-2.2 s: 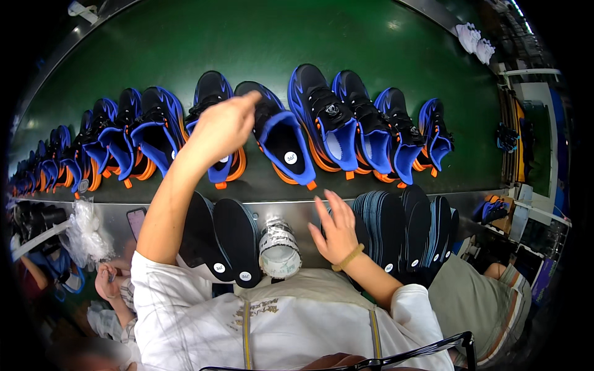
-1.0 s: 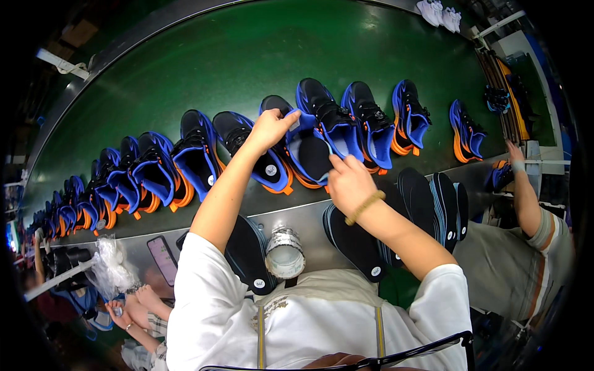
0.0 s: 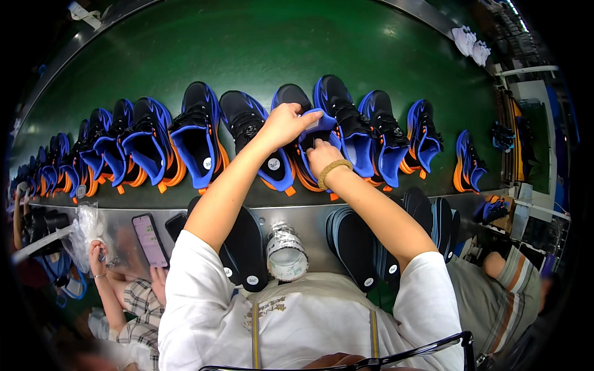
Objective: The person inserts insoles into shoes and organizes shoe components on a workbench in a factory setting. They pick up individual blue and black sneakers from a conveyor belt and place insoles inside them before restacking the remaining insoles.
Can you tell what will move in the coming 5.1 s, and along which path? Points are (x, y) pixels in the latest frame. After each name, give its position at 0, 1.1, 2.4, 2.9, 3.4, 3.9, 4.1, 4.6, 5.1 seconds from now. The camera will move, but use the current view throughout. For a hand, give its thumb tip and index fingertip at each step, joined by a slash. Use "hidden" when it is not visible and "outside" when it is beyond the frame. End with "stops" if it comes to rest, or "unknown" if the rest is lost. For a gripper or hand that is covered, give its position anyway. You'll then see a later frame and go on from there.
black and blue sneaker with orange heel: (344, 125) (344, 125) (344, 129) (341, 138) (340, 139) (338, 139) (339, 140) (339, 142) (337, 144)
black insole with blue underside: (313, 143) (312, 152) hidden (318, 162) stops
black insole with blue underside: hidden hidden (402, 224) (423, 202) (350, 146) (348, 145) (347, 146) (345, 148) (342, 151)
left hand: (320, 114)/(298, 124) (305, 129)/(305, 118) (360, 137)/(347, 128) (364, 125)/(344, 118) (362, 126)/(340, 128) (364, 124)/(340, 129) (363, 123)/(339, 129) (365, 131)/(340, 135) (363, 133)/(340, 136)
right hand: (310, 157)/(312, 156) (310, 187)/(318, 173) (395, 247)/(407, 231) (427, 223)/(426, 219) (357, 169)/(360, 161) (354, 165)/(354, 162) (349, 155)/(350, 154) (349, 157)/(350, 155) (350, 163)/(349, 159)

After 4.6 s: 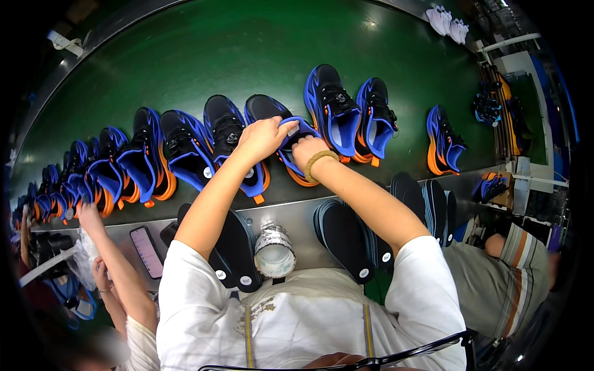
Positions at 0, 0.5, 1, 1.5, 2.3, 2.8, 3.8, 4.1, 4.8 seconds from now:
black and blue sneaker with orange heel: (284, 139) (283, 141) (282, 140) (290, 137) (295, 137) (296, 137) (288, 134) (284, 142) (289, 131)
black and blue sneaker with orange heel: (332, 111) (332, 111) (332, 111) (332, 111) (332, 111) (332, 111) (332, 111) (332, 111) (371, 127)
black and blue sneaker with orange heel: (375, 120) (375, 120) (375, 120) (375, 120) (375, 120) (375, 120) (375, 120) (375, 120) (397, 119)
black insole with blue underside: (292, 144) (291, 147) hidden hidden hidden hidden (298, 149) (304, 167) (300, 143)
left hand: (296, 123)/(275, 131) (296, 126)/(276, 133) (303, 125)/(288, 126) (316, 137)/(301, 122) (300, 109)/(290, 120) (313, 127)/(299, 116) (295, 131)/(287, 112) (278, 159)/(273, 141) (335, 252)/(340, 241)
right hand: (296, 153)/(298, 151) (299, 159)/(301, 154) (293, 161)/(287, 146) (290, 157)/(285, 147) (307, 157)/(305, 153) (289, 149)/(290, 147) (317, 187)/(322, 181) (324, 213)/(319, 203) (392, 167)/(396, 155)

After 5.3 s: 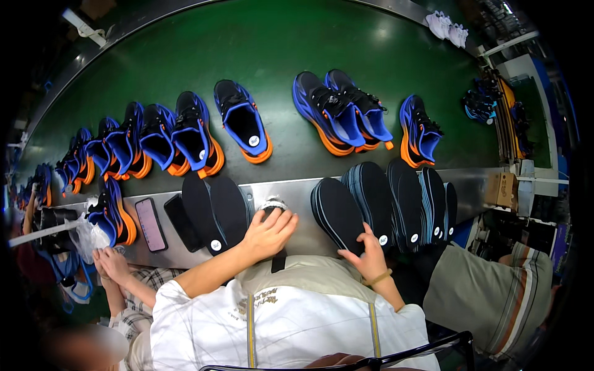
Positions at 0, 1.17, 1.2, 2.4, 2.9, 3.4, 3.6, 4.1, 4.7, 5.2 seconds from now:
black insole with blue underside: (340, 216) (324, 116) (325, 117) hidden (329, 121) hidden hidden hidden (335, 129) (332, 139)
left hand: (291, 232)/(294, 216) (317, 89)/(310, 90) (317, 89)/(310, 90) (323, 95)/(318, 93) (324, 99)/(319, 94) (335, 104)/(329, 93) (338, 108)/(332, 95) (338, 107)/(333, 93) (323, 93)/(319, 80) (323, 127)/(322, 115)
right hand: (343, 252)/(359, 234) (332, 125)/(336, 125) (329, 123)/(334, 122) (326, 130)/(325, 130) (335, 145)/(331, 138) (322, 137)/(316, 123) (319, 133)/(312, 122) (319, 131)/(314, 122) (335, 156)/(348, 153) (341, 179)/(342, 170)

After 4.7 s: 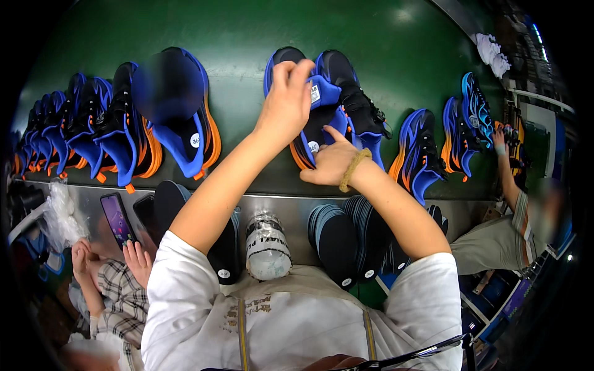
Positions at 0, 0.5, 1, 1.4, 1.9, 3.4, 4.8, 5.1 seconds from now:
black and blue sneaker with orange heel: (304, 113) (299, 118) (291, 119) (287, 115) stops
black and blue sneaker with orange heel: (355, 107) (355, 107) (355, 107) (355, 107) (344, 117) (341, 123) (329, 118) (330, 118)
black insole with blue underside: (316, 131) (306, 152) (283, 131) (298, 140) stops
black insole with blue underside: hidden (372, 227) (372, 227) (372, 227) (400, 197) (347, 131) hidden hidden
left hand: (310, 87)/(309, 66) (298, 140)/(299, 126) (273, 98)/(274, 89) (351, 106)/(356, 89) (353, 82)/(345, 85) (356, 107)/(348, 112) (358, 125)/(358, 111) (359, 125)/(360, 109)
right hand: (307, 174)/(326, 167) (308, 207)/(311, 198) (358, 228)/(372, 214) (365, 258)/(383, 242) (406, 197)/(401, 196) (344, 143)/(345, 134) (318, 138)/(319, 127) (319, 137)/(323, 128)

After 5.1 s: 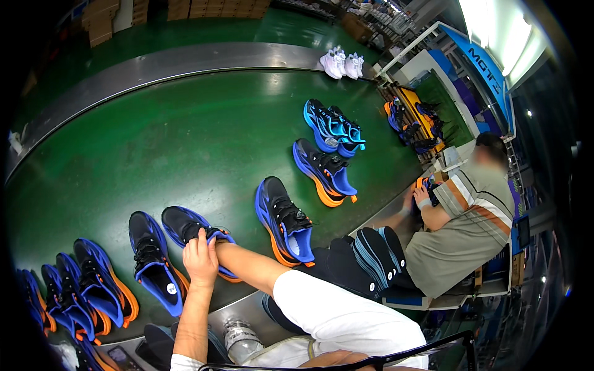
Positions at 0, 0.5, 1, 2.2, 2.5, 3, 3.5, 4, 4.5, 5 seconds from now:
black and blue sneaker with orange heel: (285, 222) (285, 222) (285, 222) (285, 222) (285, 216) (263, 214) stops
black insole with blue underside: (276, 335) (276, 335) (276, 335) (276, 335) (314, 303) (340, 294) (279, 218) (283, 225) (273, 216) (280, 223)
left hand: (210, 239)/(201, 229) (207, 233)/(196, 223) (202, 229)/(195, 214) (300, 229)/(287, 206) (281, 188)/(269, 184) (250, 186)/(254, 199) (261, 192)/(261, 203) (271, 197)/(261, 205) (267, 198)/(262, 210) (264, 196)/(252, 196)
right hand: (205, 260)/(208, 250) (209, 259)/(215, 248) (234, 279)/(231, 262) (316, 330)/(318, 312) (317, 328)/(320, 307) (346, 309)/(343, 302) (284, 227)/(283, 226) (292, 238)/(292, 230) (274, 232)/(270, 225) (284, 235)/(276, 229)

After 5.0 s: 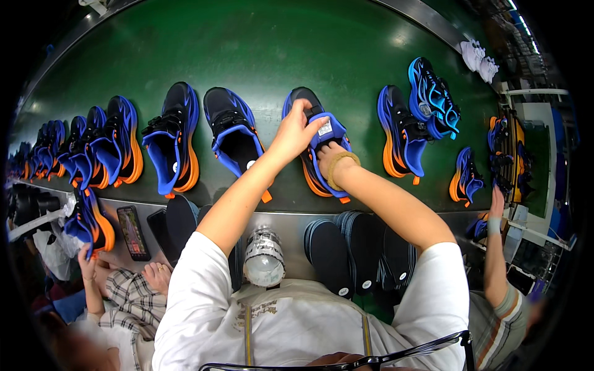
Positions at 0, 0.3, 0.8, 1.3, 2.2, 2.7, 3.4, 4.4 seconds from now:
black and blue sneaker with orange heel: (402, 132) (402, 132) (402, 132) (402, 132) (402, 132) (400, 134) (366, 146) (361, 143)
black insole with blue underside: (324, 156) (325, 163) (324, 168) (320, 152) (340, 169) stops
black insole with blue underside: (365, 252) (365, 252) (365, 252) (365, 252) (365, 252) (380, 241) (391, 190) (366, 148)
left hand: (323, 119)/(310, 114) (328, 139)/(328, 124) (316, 164)/(318, 151) (315, 138)/(313, 126) (271, 103)/(276, 110) (412, 135)/(407, 113) (375, 124)/(353, 127) (375, 127)/(358, 132)
right hand: (325, 174)/(320, 163) (314, 189)/(325, 181) (325, 218)/(329, 213) (295, 195)/(307, 154) (366, 252)/(378, 235) (374, 271)/(385, 260) (393, 189)/(392, 189) (361, 154)/(362, 153)

